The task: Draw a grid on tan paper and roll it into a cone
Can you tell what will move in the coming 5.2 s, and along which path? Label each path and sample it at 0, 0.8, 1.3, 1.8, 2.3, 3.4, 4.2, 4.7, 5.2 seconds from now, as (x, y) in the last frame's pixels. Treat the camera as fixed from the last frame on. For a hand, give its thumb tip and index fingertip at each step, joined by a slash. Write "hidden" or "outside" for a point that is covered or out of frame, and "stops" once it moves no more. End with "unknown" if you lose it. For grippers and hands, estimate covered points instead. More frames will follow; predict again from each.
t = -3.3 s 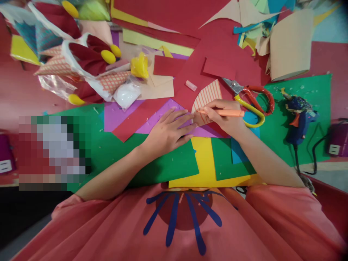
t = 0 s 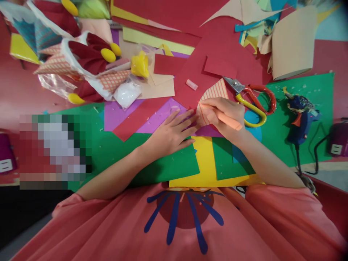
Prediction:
orange marker pen: (221, 116) (223, 106) (223, 107) (224, 108) (226, 110) (225, 111) (226, 111) (222, 113) (221, 113)
right hand: (205, 107)/(199, 109) (204, 101)/(204, 110) (204, 104)/(205, 112) (205, 107)/(210, 116) (206, 107)/(210, 117) (207, 111)/(212, 121) (206, 110)/(211, 120) (202, 111)/(205, 120) (201, 112)/(204, 121)

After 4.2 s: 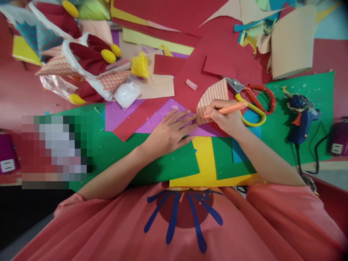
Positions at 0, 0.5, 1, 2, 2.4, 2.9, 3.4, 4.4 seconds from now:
orange marker pen: (226, 110) (222, 113) (221, 113) (221, 113) (221, 114) (238, 107) (225, 115) (231, 104)
tan fan-shaped paper with orange lines: (214, 100) (214, 100) (215, 100) (215, 100) (215, 100) (214, 101) (202, 109) (190, 124)
left hand: (193, 137)/(197, 126) (193, 136)/(197, 128) (193, 136)/(197, 128) (185, 130)/(193, 125) (184, 130)/(193, 124) (187, 130)/(197, 123) (197, 149)/(204, 136) (191, 131)/(199, 121)
right hand: (206, 110)/(211, 120) (202, 111)/(205, 120) (201, 111)/(204, 120) (202, 113)/(203, 121) (202, 115)/(206, 124) (221, 96)/(215, 108) (207, 110)/(201, 103) (211, 97)/(214, 104)

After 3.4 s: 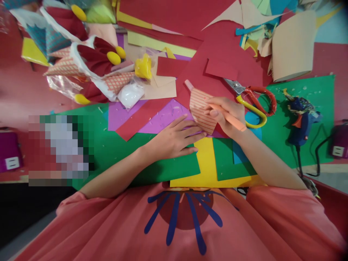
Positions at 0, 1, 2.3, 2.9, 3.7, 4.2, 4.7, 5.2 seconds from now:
orange marker pen: (226, 116) (232, 106) (228, 108) (228, 108) (230, 106) (228, 109) stops
tan fan-shaped paper with orange lines: (203, 110) (192, 125) (190, 122) (191, 122) (190, 120) (190, 119) (190, 119) (189, 116)
left hand: (198, 150)/(205, 136) (193, 132)/(201, 122) (191, 128)/(199, 118) (191, 128)/(199, 118) (193, 129)/(199, 115) (192, 130)/(198, 117) (192, 129)/(199, 117) (190, 127)/(199, 113)
right hand: (209, 111)/(202, 104) (213, 99)/(215, 106) (210, 102)/(215, 111) (208, 105)/(215, 114) (213, 98)/(215, 106) (209, 102)/(214, 114) stops

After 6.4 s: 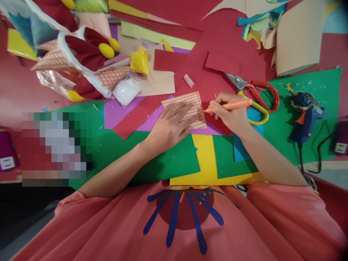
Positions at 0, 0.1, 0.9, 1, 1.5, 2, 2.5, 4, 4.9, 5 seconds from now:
tan fan-shaped paper with orange lines: (188, 111) (188, 111) (186, 109) (186, 109) (185, 107) (185, 107) (185, 108) (185, 108) (194, 122) (194, 122)
left hand: (190, 126)/(198, 117) (191, 126)/(200, 117) (193, 130)/(202, 119) (193, 131)/(202, 119) (193, 132)/(202, 120) (193, 132)/(204, 121) (193, 132)/(203, 122) (192, 132)/(202, 122) (193, 132)/(200, 126) (193, 132)/(200, 126)
right hand: (207, 102)/(214, 113) (207, 102)/(216, 114) (206, 102)/(215, 115) (205, 102)/(216, 115) (207, 100)/(215, 113) (206, 101)/(216, 114) (207, 105)/(218, 115) (208, 109)/(219, 117) (210, 96)/(218, 109) (207, 96)/(217, 109)

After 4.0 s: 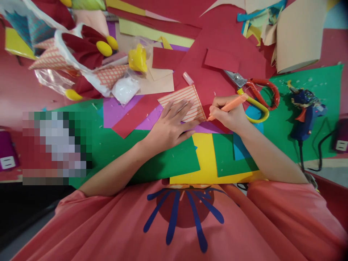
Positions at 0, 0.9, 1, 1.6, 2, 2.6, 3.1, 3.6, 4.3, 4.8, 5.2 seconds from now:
orange marker pen: (228, 107) (234, 101) (233, 101) (229, 101) (229, 101) (229, 101) (235, 100) (229, 102) (230, 101) (232, 101) (229, 102)
tan fan-shaped paper with orange lines: (184, 106) (194, 120) (194, 120) (194, 120) (194, 120) (194, 120) (192, 114) (191, 114) (192, 114) (189, 109) (189, 109)
left hand: (192, 131)/(202, 121) (193, 130)/(200, 125) (193, 131)/(200, 124) (194, 130)/(200, 125) (194, 131)/(200, 126) (195, 131)/(200, 124) (191, 125)/(197, 113) (189, 124)/(198, 116) (190, 125)/(201, 115) (189, 122)/(198, 114) (188, 123)/(196, 118)
right hand: (207, 107)/(218, 115) (209, 94)/(217, 106) (207, 94)/(216, 107) (205, 96)/(215, 108) (204, 94)/(215, 107) (205, 99)/(216, 109) (211, 91)/(216, 99) (207, 96)/(216, 107) (205, 99)/(217, 109) (207, 94)/(213, 106) (208, 95)/(214, 109)

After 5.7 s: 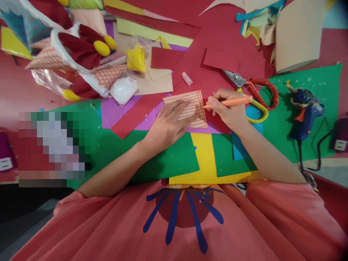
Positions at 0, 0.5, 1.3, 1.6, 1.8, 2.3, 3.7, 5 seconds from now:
orange marker pen: (228, 103) (232, 103) (230, 103) (231, 102) (228, 104) (230, 104) (236, 99) (231, 100)
tan fan-shaped paper with orange lines: (188, 109) (187, 107) (187, 105) (187, 105) (187, 105) (187, 105) (188, 108) (192, 119)
left hand: (187, 123)/(197, 118) (188, 123)/(198, 114) (190, 126)/(199, 116) (191, 128)/(199, 116) stops
right hand: (205, 97)/(213, 110) (209, 95)/(215, 110) (207, 99)/(216, 111) (208, 97)/(215, 111) (207, 99)/(214, 112) (207, 103)/(217, 113) (217, 87)/(214, 107) (207, 95)/(213, 106)

